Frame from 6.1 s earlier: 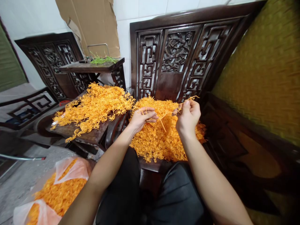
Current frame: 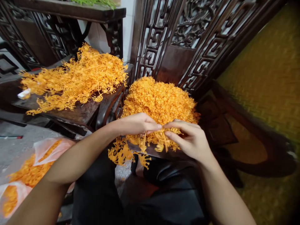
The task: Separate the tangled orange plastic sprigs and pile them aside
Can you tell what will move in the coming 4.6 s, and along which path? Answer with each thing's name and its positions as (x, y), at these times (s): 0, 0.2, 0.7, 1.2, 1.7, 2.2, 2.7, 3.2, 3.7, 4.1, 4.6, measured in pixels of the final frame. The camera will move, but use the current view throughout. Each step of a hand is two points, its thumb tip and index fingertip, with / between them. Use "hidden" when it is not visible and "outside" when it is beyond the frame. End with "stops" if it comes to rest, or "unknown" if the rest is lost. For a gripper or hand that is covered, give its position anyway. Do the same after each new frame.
branched orange plastic sprig: (149, 139) (153, 139) (158, 131) (162, 131) (155, 130) (155, 132) (160, 134) (167, 120) (163, 132) (176, 133) (161, 147)
left hand: (165, 132)/(148, 135) (162, 134)/(146, 135) (155, 129)/(153, 129) (156, 132)/(164, 125) (150, 127)/(156, 126) (146, 128)/(144, 129) (140, 125)/(136, 128) (154, 118)/(146, 124) (159, 130)/(154, 134) (169, 137)/(160, 118) (172, 114)/(162, 116)
right hand: (166, 133)/(163, 129) (169, 126)/(170, 132) (163, 133)/(165, 125) (177, 128)/(170, 126) (173, 133)/(163, 134) (161, 137)/(167, 145) (167, 145)/(172, 150) (171, 123)/(166, 122) (158, 130)/(153, 123) (179, 117)/(172, 122) (147, 141)/(147, 138)

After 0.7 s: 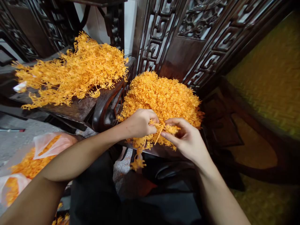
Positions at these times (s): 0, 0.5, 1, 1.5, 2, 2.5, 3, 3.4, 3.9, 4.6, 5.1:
branched orange plastic sprig: (157, 131) (162, 131) (154, 129) (154, 131) (160, 133) (168, 119) (163, 132) (177, 134) (159, 149) (182, 142) (171, 156)
left hand: (155, 128)/(153, 128) (155, 132)/(164, 124) (148, 127)/(155, 126) (144, 128)/(143, 128) (138, 123)/(134, 126) (154, 116)/(145, 123) (158, 129)/(154, 133) (168, 139)/(160, 117) (174, 114)/(163, 115) (164, 117)/(163, 106) (163, 162)/(155, 139)
right hand: (162, 133)/(166, 125) (179, 128)/(171, 125) (173, 134)/(163, 134) (160, 137)/(166, 146) (167, 146)/(172, 150) (172, 123)/(167, 121) (157, 131)/(153, 122) (182, 117)/(173, 122) (145, 142)/(145, 138) (173, 120)/(170, 125) (156, 151)/(161, 160)

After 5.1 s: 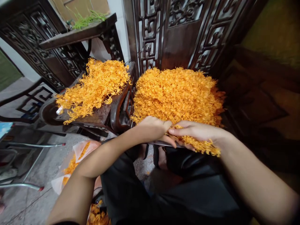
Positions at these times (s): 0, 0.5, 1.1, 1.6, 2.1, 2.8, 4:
branched orange plastic sprig: (187, 139) (174, 107) (167, 95) (168, 94) (173, 93) (182, 103) (164, 101)
left hand: (180, 146)/(168, 128) (158, 107)/(155, 116) (169, 101)/(165, 112) (161, 104)/(159, 114) (159, 99)/(158, 107) (170, 112)/(161, 119) (162, 112)/(156, 120)
right hand: (169, 135)/(177, 144) (196, 92)/(201, 77) (166, 76)/(172, 83) (180, 65)/(183, 75) (187, 70)/(182, 77) (226, 61)/(209, 73) unknown

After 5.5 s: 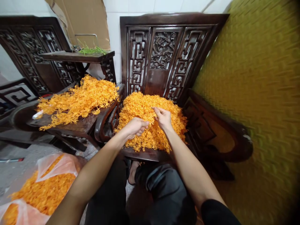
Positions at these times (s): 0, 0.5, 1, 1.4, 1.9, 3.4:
branched orange plastic sprig: (151, 118) (155, 119) (153, 120) (161, 117) (158, 118) (155, 125)
left hand: (151, 122)/(146, 127) (144, 120)/(141, 125) (150, 118)/(149, 125) (152, 121)/(148, 128) (146, 121)/(142, 126) (137, 131)/(136, 134)
right hand: (155, 108)/(152, 109) (179, 105)/(172, 105) (154, 111)/(159, 104) (175, 104)/(175, 106) (175, 107)/(173, 102) (174, 108)/(174, 108)

